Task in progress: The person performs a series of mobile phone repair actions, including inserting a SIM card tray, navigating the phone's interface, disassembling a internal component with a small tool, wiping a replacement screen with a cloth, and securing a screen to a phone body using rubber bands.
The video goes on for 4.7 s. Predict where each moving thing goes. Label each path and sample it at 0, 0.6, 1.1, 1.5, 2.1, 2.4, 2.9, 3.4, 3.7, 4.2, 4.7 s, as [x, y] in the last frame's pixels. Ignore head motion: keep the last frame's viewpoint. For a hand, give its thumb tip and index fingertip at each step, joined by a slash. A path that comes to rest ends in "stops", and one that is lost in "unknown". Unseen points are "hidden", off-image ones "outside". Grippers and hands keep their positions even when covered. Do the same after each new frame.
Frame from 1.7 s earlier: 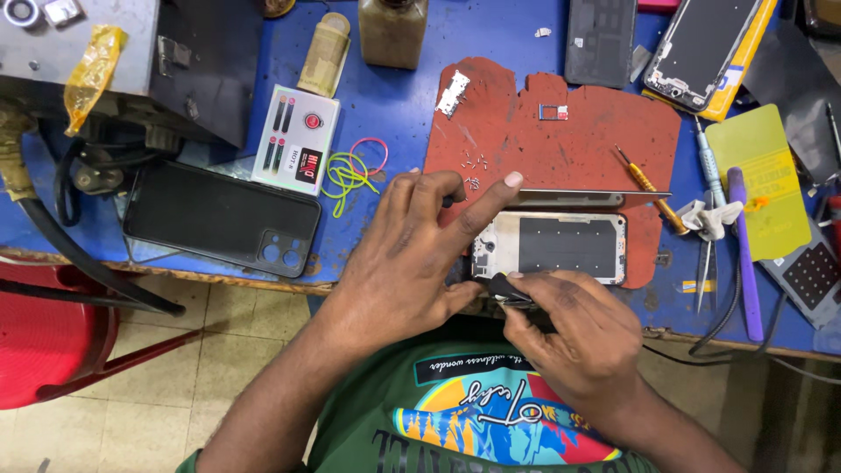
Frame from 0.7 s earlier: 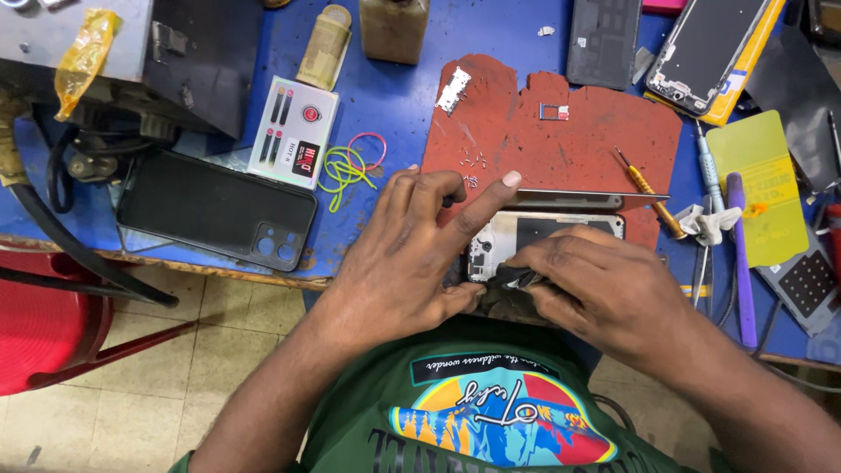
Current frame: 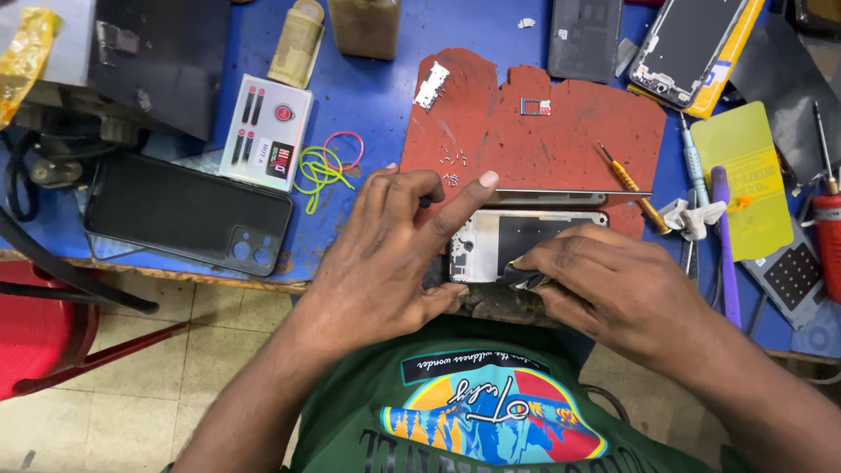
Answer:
black and yellow glue tube: [522, 277] [558, 280] [602, 283] [633, 286] [647, 283] [646, 280] [646, 267] [730, 234] [714, 256] [524, 239] [524, 238]
right hand: [543, 299]/[525, 261] [582, 299]/[568, 264] [623, 308]/[611, 266] [650, 310]/[641, 267] [670, 312]/[657, 261] [673, 311]/[655, 257] [672, 294]/[654, 246] [735, 258]/[740, 211] [695, 270]/[723, 241] [513, 251]/[537, 229] [510, 248]/[532, 224]

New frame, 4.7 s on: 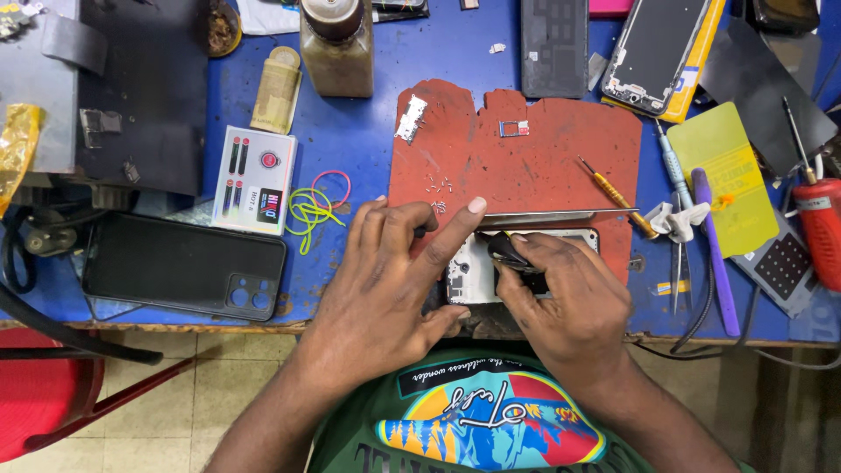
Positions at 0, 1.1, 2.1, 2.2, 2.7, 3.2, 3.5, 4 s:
black and yellow glue tube: [516, 258] [550, 257] [617, 254] [624, 256] [650, 258] [657, 276] [658, 282] [779, 244]
left hand: [457, 315]/[476, 201] [460, 315]/[478, 203] [468, 315]/[485, 200] [469, 316]/[486, 201] [472, 317]/[487, 202] [473, 315]/[489, 201] [475, 315]/[490, 200] [485, 297]/[485, 195]
right hand: [504, 268]/[523, 244] [542, 269]/[562, 250] [611, 262]/[638, 254] [616, 265]/[642, 257] [639, 267]/[667, 255] [643, 284]/[672, 274] [647, 289]/[673, 282] [754, 244]/[805, 232]

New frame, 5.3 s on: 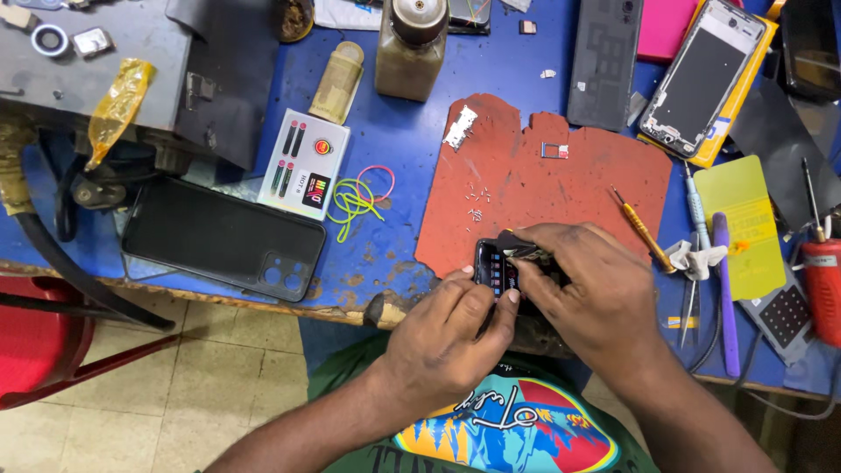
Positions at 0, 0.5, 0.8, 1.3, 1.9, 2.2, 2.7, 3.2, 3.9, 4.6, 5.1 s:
black and yellow glue tube: [528, 251] [539, 254] [554, 256] [657, 200] [652, 201] [651, 200] [650, 193] stops
replacement screen with printed film: [526, 272] [529, 275] [537, 277] [562, 279] [572, 277] [585, 268] [574, 270] [579, 268] [591, 221] [556, 213] [593, 226]
left hand: [497, 327]/[511, 295] [497, 327]/[511, 293] [495, 329]/[516, 290] [495, 322]/[519, 289] [496, 312]/[529, 275] [512, 294]/[544, 263] [511, 297]/[537, 267] [507, 293]/[534, 255] [531, 217]/[531, 205] stops
right hand: [518, 261]/[523, 235] [529, 269]/[537, 242] [544, 269]/[552, 243] [640, 213]/[662, 180] [640, 229]/[671, 188] [653, 233]/[684, 193] [597, 299]/[609, 296] [601, 300]/[610, 296] [608, 249]/[604, 232] [582, 258]/[573, 236] [576, 271]/[573, 252]

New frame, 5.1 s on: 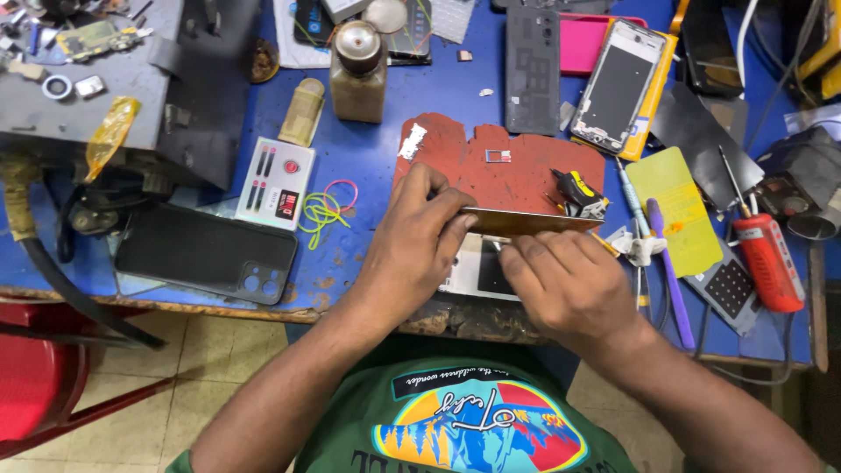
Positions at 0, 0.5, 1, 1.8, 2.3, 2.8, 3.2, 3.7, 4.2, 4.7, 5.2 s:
replacement screen with printed film: [526, 221] [530, 224] [530, 224] [508, 258] [502, 263] [497, 261] [496, 261] [496, 258] [509, 263] [520, 263] [520, 274]
phone body with exposed frame: [494, 268] [494, 268] [494, 268] [494, 268] [494, 268] [494, 268] [494, 268] [494, 268] [509, 268] [522, 255] [521, 265]
clear protective film: [532, 230] [532, 236] [567, 259] [708, 134] stops
left hand: [470, 222]/[468, 206] [474, 221]/[472, 211] [473, 225]/[474, 213] [430, 285]/[451, 252] [410, 290]/[429, 260] [416, 319]/[449, 280] [415, 322]/[450, 280] [411, 316]/[446, 277] [446, 267]/[436, 208] [483, 274]/[473, 273] [476, 283]/[471, 279]
right hand: [518, 264]/[512, 246] [565, 255]/[568, 244] [626, 278]/[635, 266] [527, 303]/[499, 262] [514, 316]/[484, 272] [510, 312]/[480, 269] [510, 310]/[479, 267] [508, 310]/[479, 265] [517, 307]/[491, 268] [574, 276]/[613, 210] [576, 278]/[583, 255]

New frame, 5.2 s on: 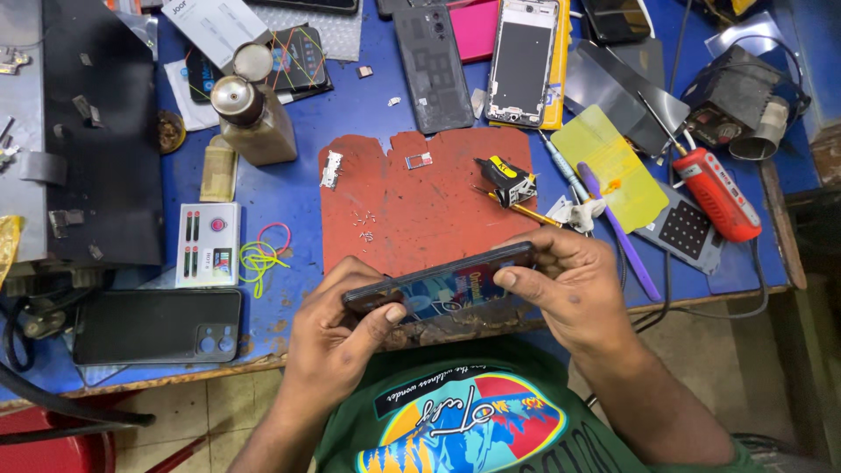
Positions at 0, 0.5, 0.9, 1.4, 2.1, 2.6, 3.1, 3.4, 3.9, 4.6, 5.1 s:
replacement screen with printed film: [444, 288] [444, 295] [458, 279] [650, 224] [568, 305] [498, 374] [408, 297] [410, 298] [420, 307] [413, 314] [313, 265]
phone body with exposed frame: [442, 280] [445, 284] [461, 269] [652, 215] [545, 279] [494, 369] [408, 295] [415, 293] [428, 301] [423, 307] [324, 260]
small crumpled white cloth: [577, 213] [577, 213] [577, 213] [577, 213] [577, 213] [577, 213] [561, 213] [592, 206] [492, 258] [434, 254] [418, 303]
left hand: [398, 310]/[394, 306] [399, 319]/[394, 305] [420, 309]/[413, 293] [440, 271]/[450, 251] [408, 253]/[424, 220] [442, 350]/[460, 321] [407, 297]/[400, 258] [410, 297]/[408, 258] [423, 305]/[422, 266] [415, 313]/[414, 273] [314, 262]/[290, 222]
right hand: [503, 277]/[505, 253] [506, 282]/[508, 256] [495, 281]/[505, 243] [672, 228]/[697, 201] [583, 320]/[587, 313] [495, 367]/[512, 328] [566, 238]/[570, 201] [593, 197]/[605, 201] [472, 267]/[473, 252] [440, 264]/[419, 250] [416, 307]/[406, 294]

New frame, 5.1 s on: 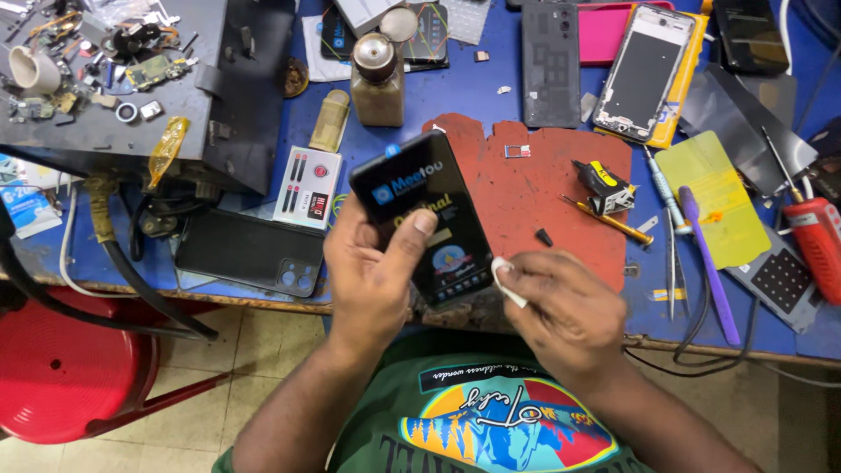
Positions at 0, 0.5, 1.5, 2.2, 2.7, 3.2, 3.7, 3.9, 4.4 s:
replacement screen with printed film: [424, 219] [420, 212] [457, 330] [453, 339] [444, 318] [357, 259] [270, 330] [279, 329] [262, 333]
phone body with exposed frame: [424, 219] [420, 212] [457, 326] [453, 335] [444, 316] [357, 259] [270, 328] [279, 326] [261, 330]
small crumpled white cloth: [506, 280] [530, 243] [562, 212] [445, 275] [476, 245] [451, 326] [563, 237] [583, 250] [583, 250]
left hand: [427, 216]/[412, 175] [394, 211]/[374, 168] [481, 299]/[500, 273] [474, 298]/[480, 287] [449, 273]/[461, 251] [317, 216]/[320, 191] [256, 299]/[268, 254] [282, 302]/[292, 262] [265, 307]/[276, 265]
right hand: [505, 283]/[502, 267] [538, 258]/[526, 262] [567, 224]/[561, 203] [472, 306]/[457, 276] [490, 258]/[492, 240] [469, 340]/[461, 328] [577, 224]/[564, 206] [415, 225]/[407, 208] [339, 183]/[344, 171]

